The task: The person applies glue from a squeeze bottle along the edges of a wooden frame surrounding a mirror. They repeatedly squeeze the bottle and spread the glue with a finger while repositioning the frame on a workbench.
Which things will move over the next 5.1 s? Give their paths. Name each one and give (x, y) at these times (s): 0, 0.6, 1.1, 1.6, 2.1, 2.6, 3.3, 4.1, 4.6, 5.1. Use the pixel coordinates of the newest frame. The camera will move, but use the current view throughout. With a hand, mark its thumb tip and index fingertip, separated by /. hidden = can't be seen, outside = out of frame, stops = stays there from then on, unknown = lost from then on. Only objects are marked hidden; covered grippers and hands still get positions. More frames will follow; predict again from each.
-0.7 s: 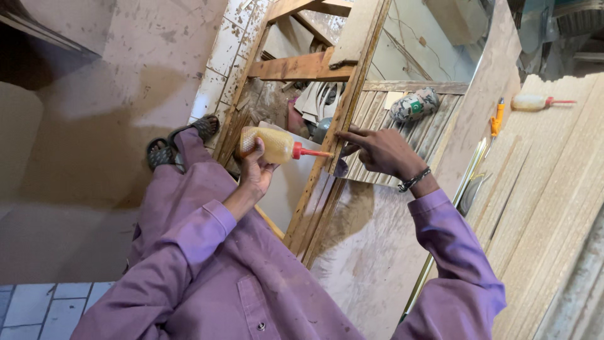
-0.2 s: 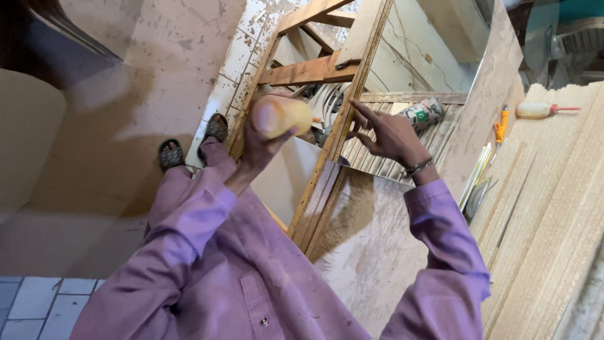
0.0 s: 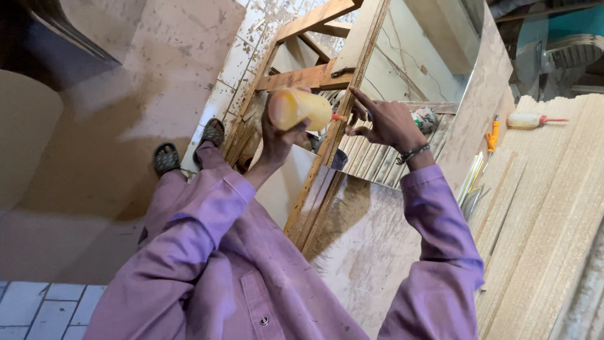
yellow glue squeeze bottle with red nozzle: (302, 110) (280, 110) (271, 144) (252, 93) outside outside outside outside outside (309, 36)
left hand: (308, 115)/(293, 91) (270, 107)/(268, 98) (260, 138)/(268, 133) (245, 101)/(241, 85) outside outside outside outside outside (300, 35)/(288, 27)
right hand: (350, 133)/(351, 82) (346, 144)/(341, 102) (340, 174)/(325, 143) (367, 127)/(355, 101) (418, 4)/outside outside outside outside (403, 2)/outside (394, 47)/(370, 20)

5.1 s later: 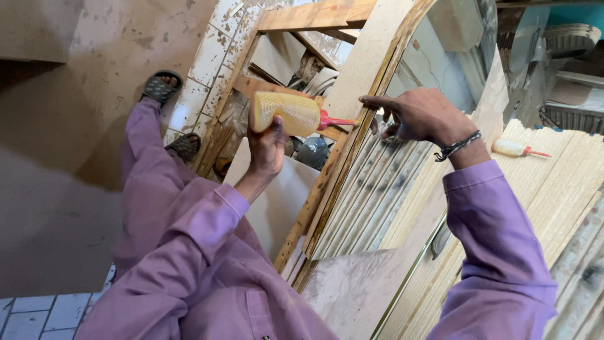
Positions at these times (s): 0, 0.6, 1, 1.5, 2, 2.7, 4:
yellow glue squeeze bottle with red nozzle: (290, 114) (265, 179) (264, 183) (290, 162) (274, 174) (256, 199) (243, 181)
left hand: (279, 118)/(265, 97) (253, 181)/(245, 162) (270, 199)/(248, 161) (296, 172)/(273, 146) (271, 181)/(253, 157) (247, 201)/(237, 180) (228, 181)/(239, 170)
right hand: (386, 136)/(362, 100) (357, 201)/(330, 172) (346, 194)/(348, 151) (351, 195)/(356, 140) (349, 196)/(341, 150) (351, 219)/(322, 191) (349, 194)/(339, 170)

